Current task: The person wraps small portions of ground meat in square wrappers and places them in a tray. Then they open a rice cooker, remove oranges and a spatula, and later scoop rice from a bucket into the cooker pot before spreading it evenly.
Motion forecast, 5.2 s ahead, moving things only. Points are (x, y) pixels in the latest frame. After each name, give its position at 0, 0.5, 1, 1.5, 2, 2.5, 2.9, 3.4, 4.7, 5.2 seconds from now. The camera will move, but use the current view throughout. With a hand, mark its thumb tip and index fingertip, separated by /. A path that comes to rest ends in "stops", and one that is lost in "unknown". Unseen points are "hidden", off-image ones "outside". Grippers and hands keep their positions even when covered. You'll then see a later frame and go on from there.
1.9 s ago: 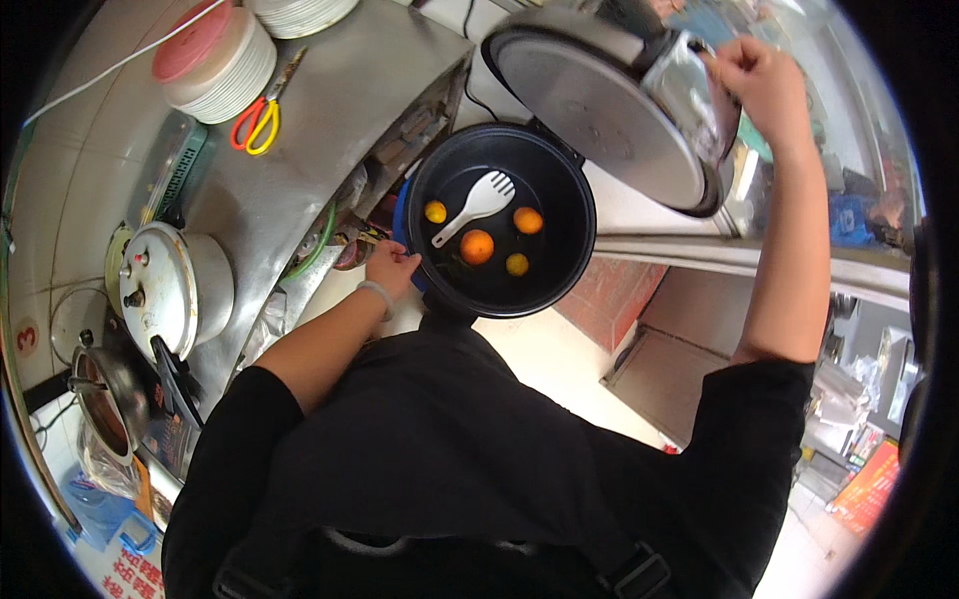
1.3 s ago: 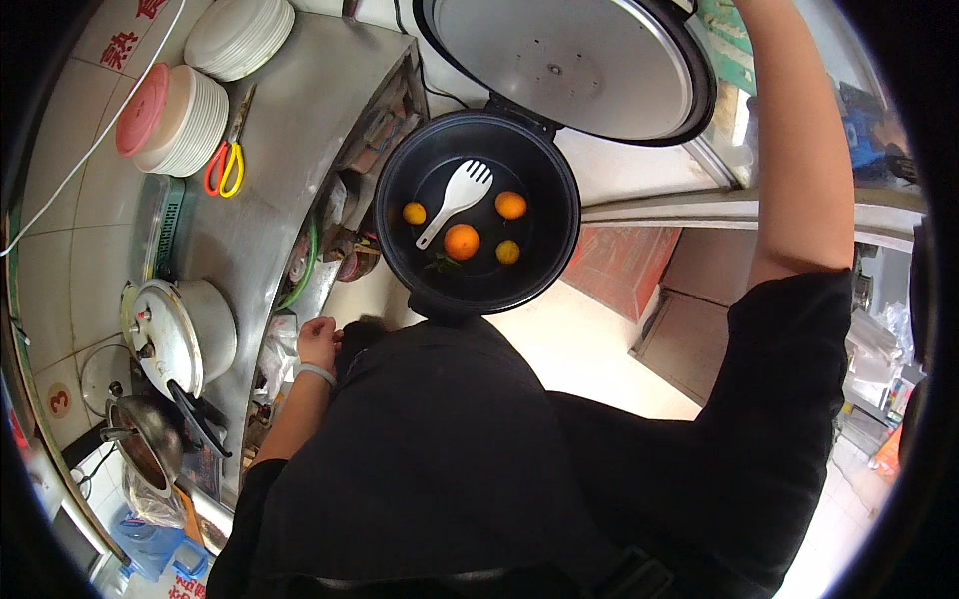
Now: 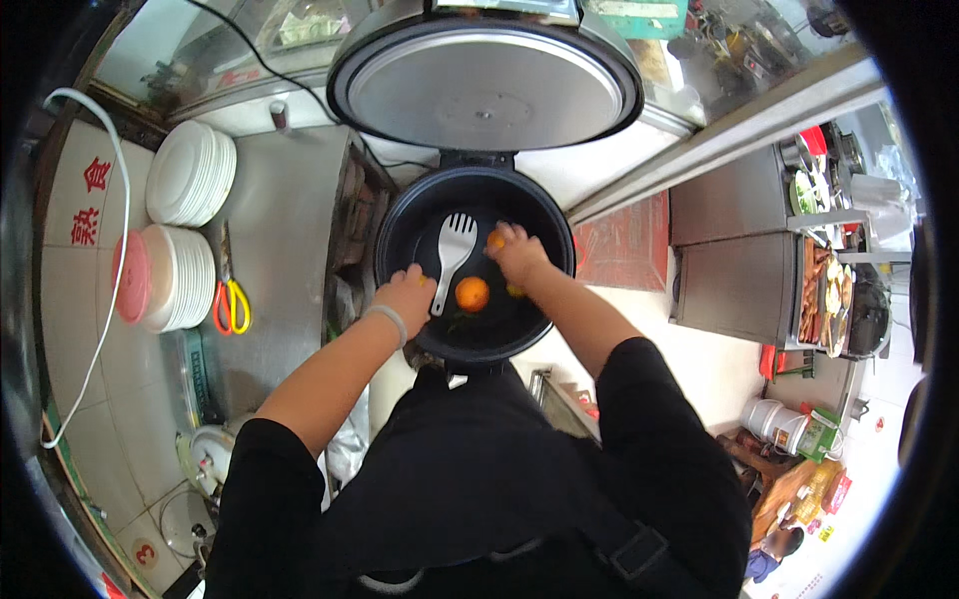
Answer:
silver rice cooker with hinged lid: (479, 150) (479, 150) (479, 150) (468, 168) (467, 126) (476, 135) (476, 145) stops
large leafy orange and small yellow citrus pair: (462, 291) (464, 296) (468, 294) (472, 291) (476, 288) (386, 335) (344, 380) (276, 395) (223, 390) (223, 390)
orange and yellow citrus pair with single leaf: (502, 252) (525, 266) (518, 264) (506, 261) (500, 179) (500, 137) (505, 143) (379, 250) (213, 360) (213, 360)
white slotted rice spatula: (453, 255) (453, 255) (453, 255) (453, 255) (453, 255) (453, 255) (453, 255) (453, 255) (455, 252) (352, 304)
left hand: (422, 316)/(427, 291) (438, 282)/(436, 278) (450, 276)/(452, 262) (476, 303)/(487, 284) (475, 300)/(470, 274) (361, 322)/(392, 311) (308, 374)/(346, 354) (255, 394)/(275, 378) (332, 440)/(320, 428) (342, 436)/(364, 447)
right hand: (504, 266)/(491, 249) (514, 291)/(516, 274) (485, 255)/(485, 239) (501, 269)/(483, 235) (514, 205)/(480, 179) (516, 148)/(476, 135) (532, 155)/(483, 136) (415, 272)/(385, 243) (439, 290)/(458, 290) (397, 355)/(407, 337)

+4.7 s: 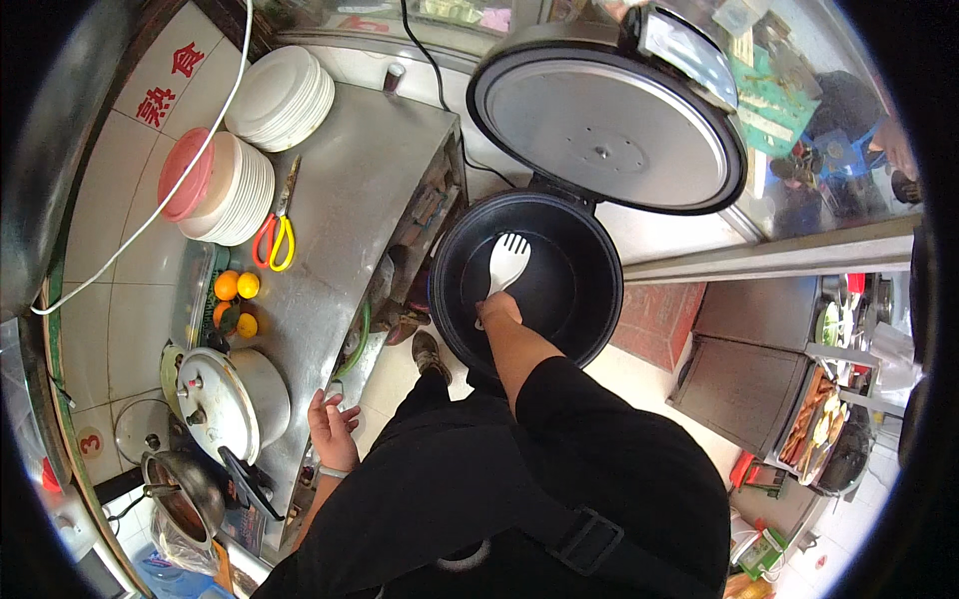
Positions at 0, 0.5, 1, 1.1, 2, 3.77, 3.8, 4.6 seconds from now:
silver rice cooker with hinged lid: (569, 177) (569, 177) (569, 177) (569, 177) (569, 177) (575, 183) (571, 182) (538, 268)
black inner cooker pot: (526, 285) (526, 285) (526, 285) (526, 285) (528, 288) (669, 431) (674, 431) (734, 400)
white slotted rice spatula: (505, 270) (403, 286) (274, 297) stops
left hand: (329, 405)/(320, 389) (338, 405)/(357, 422) (332, 399)/(345, 415) (339, 387)/(347, 396) (438, 283)/(416, 269) (699, 77)/(681, 19) (701, 71)/(683, 19) (505, 397)/(520, 380)
right hand: (477, 299)/(493, 306) (427, 348)/(440, 334) (330, 350)/(328, 323) (406, 345)/(401, 326) (593, 312)/(612, 310) (656, 512)/(664, 508) (656, 514)/(663, 511) (689, 475)/(690, 468)

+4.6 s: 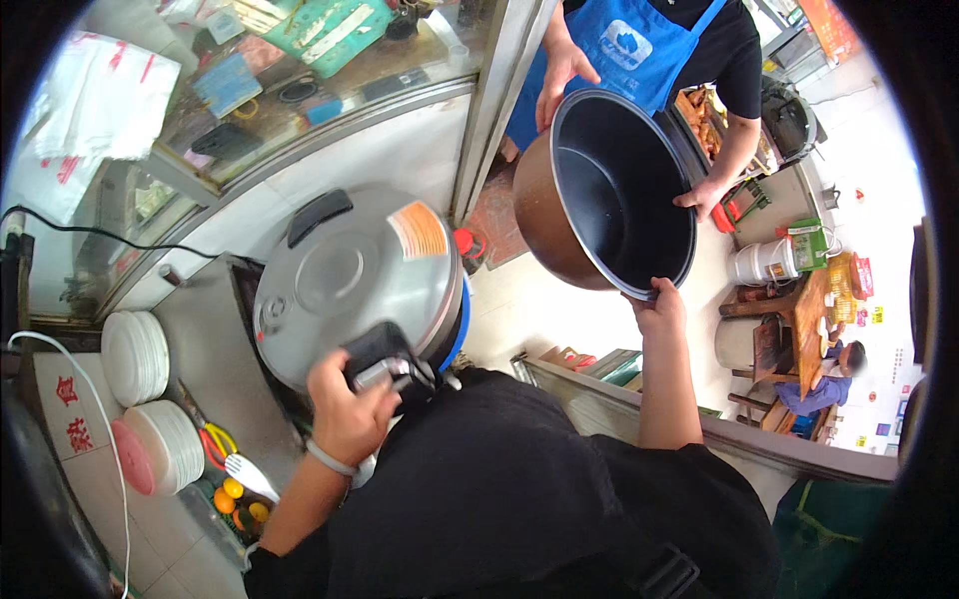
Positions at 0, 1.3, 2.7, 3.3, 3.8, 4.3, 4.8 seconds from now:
silver rice cooker with hinged lid: (357, 288) (396, 293) (243, 326) (203, 373) (183, 365) (173, 376) (180, 373)
black inner cooker pot: (607, 195) (623, 131) hidden hidden hidden hidden hidden
round blue bucket lid: (458, 322) (458, 322) (458, 322) (458, 322) (458, 322) (458, 322) (377, 309)
left hand: (395, 397)/(388, 377) (393, 392)/(431, 376) (215, 514)/(244, 480) (171, 509)/(196, 478) (171, 494)/(189, 458) (169, 492)/(190, 459) (209, 517)/(218, 492)
right hand: (652, 278)/(648, 273) (326, 195)/(342, 200) (183, 171)/(187, 184) (132, 235)/(146, 241) (119, 233)/(123, 252) (109, 230)/(120, 264) (435, 279)/(447, 289)

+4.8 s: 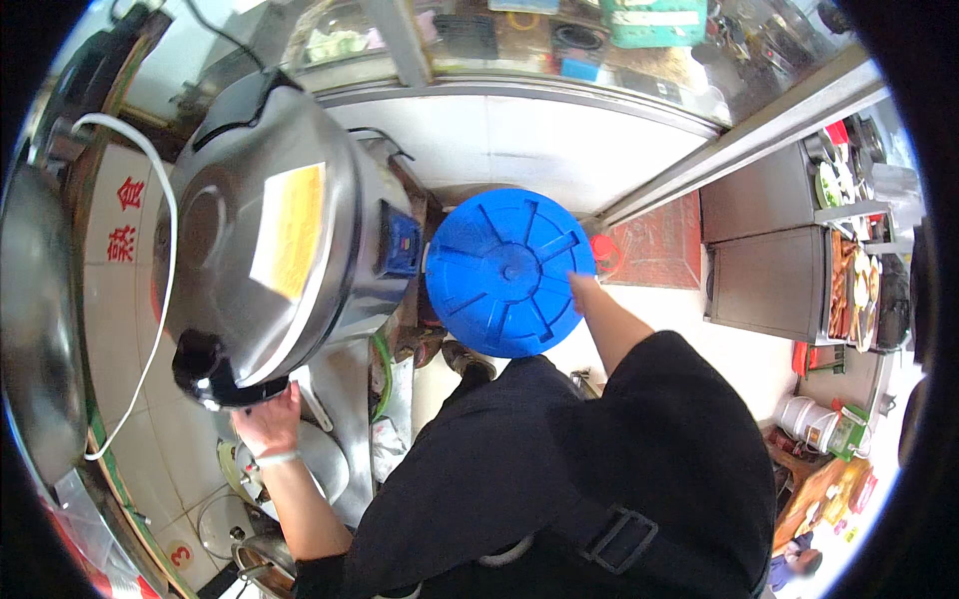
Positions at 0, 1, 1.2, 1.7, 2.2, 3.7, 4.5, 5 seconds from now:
round blue bucket lid: (509, 273) (511, 270) (510, 271) (596, 316) (419, 348) (160, 252) hidden hidden
white plastic rice bucket: hidden hidden (506, 295) (506, 295) (506, 295) (506, 295) (515, 299) (521, 317)
white charging cable: (169, 277) (169, 277) (169, 277) (169, 277) (125, 284) (125, 303) hidden hidden
left hand: (230, 389)/(252, 368) (424, 471)/(420, 474) (421, 444)/(417, 444) (185, 455)/(181, 428) (96, 341)/(93, 328) (453, 352)/(439, 332) (454, 321)/(447, 314) (464, 318)/(435, 298)
right hand: (563, 269)/(568, 284) (577, 279)/(573, 279) (583, 259)/(579, 253) (740, 318)/(711, 293) (722, 307)/(665, 267) (578, 341)/(595, 336) (587, 330)/(612, 307) (587, 349)/(615, 333)

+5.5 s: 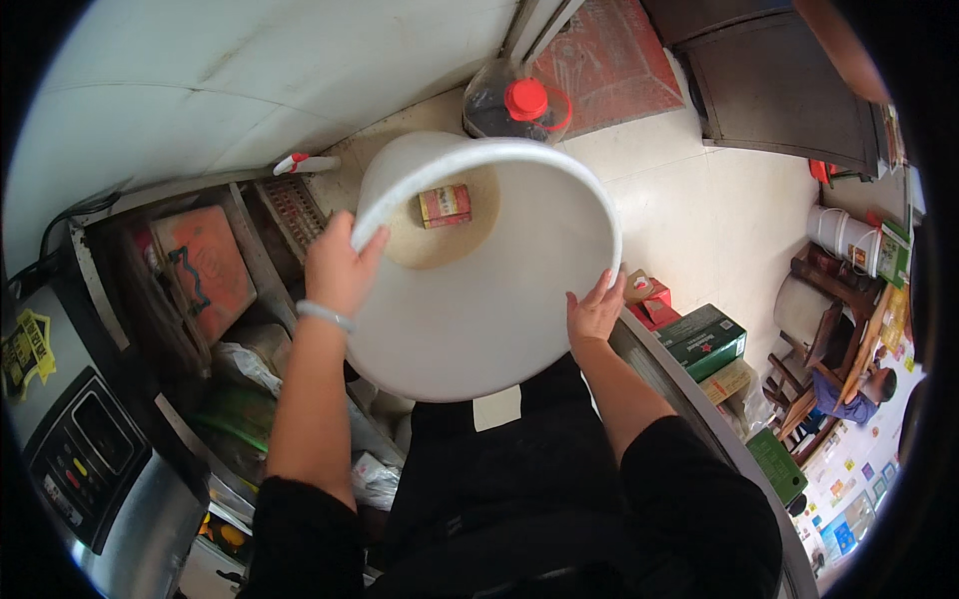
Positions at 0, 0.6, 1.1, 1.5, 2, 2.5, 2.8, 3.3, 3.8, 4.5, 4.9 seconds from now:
white plastic rice bucket: (479, 267) (474, 275) (479, 267) (490, 270) (481, 255) (471, 242) (473, 240) (480, 246) (482, 249) (477, 252) (487, 254)
red and yellow tin can: (445, 205) hidden hidden hidden (440, 284) (501, 342) (765, 220) (817, 193) (446, 270) (465, 239) (421, 276)
left hand: (382, 234)/(357, 237) (373, 308)/(354, 314) (391, 310)/(367, 314) (400, 299)/(376, 305) (363, 232)/(341, 248) (341, 211)/(331, 230) (346, 204)/(336, 224) (359, 202)/(345, 221) (350, 216)/(336, 235) (349, 265)/(337, 273) (349, 241)/(335, 255)
right hand: (572, 291)/(608, 267) (417, 242)/(443, 198) (457, 237)/(449, 206) (407, 285)/(416, 244) (459, 312)/(465, 239) (560, 418)/(532, 272) (760, 301)/(829, 180) (763, 222)/(811, 187) (436, 324)/(447, 255) (446, 277)/(451, 237) (439, 289)/(421, 242)

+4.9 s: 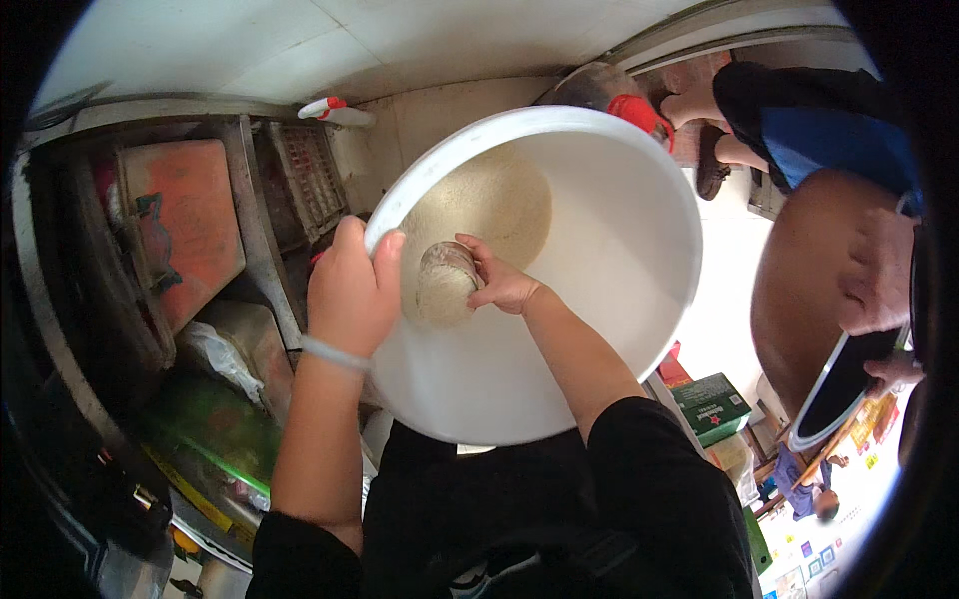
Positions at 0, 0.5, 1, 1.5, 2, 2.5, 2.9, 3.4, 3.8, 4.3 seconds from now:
white plastic rice bucket: (532, 276) (545, 292) (543, 301) (545, 298) (546, 301) (518, 246) (535, 262) (518, 283) (500, 267) (494, 263)
red and yellow tin can: (448, 280) (511, 340) (870, 441) (904, 382) (511, 240) (501, 253) (491, 265) (477, 281) (662, 443) (894, 346)
left hand: (394, 236)/(367, 247) (406, 231)/(381, 234) (404, 243)/(378, 243) (404, 241)/(383, 239) (411, 300)/(378, 306) (396, 341)/(360, 316) (421, 326)/(383, 334) (369, 244)/(345, 257) (370, 215)/(323, 197) (363, 224)/(317, 203)
right hand: (469, 303)/(456, 241) (529, 391)/(544, 287) unknown

